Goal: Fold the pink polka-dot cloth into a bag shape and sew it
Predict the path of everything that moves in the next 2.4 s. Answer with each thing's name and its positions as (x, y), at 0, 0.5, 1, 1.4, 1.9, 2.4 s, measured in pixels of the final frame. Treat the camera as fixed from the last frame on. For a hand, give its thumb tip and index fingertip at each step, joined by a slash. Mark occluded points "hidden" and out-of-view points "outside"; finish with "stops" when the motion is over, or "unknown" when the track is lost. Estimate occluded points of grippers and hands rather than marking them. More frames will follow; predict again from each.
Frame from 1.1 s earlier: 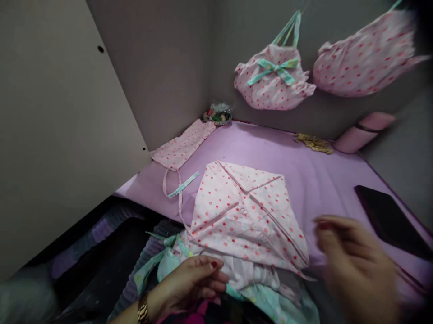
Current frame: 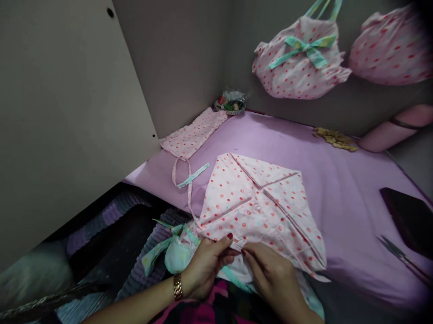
right hand: (248, 253)/(241, 255) (258, 253)/(249, 255) (252, 256)/(241, 248) stops

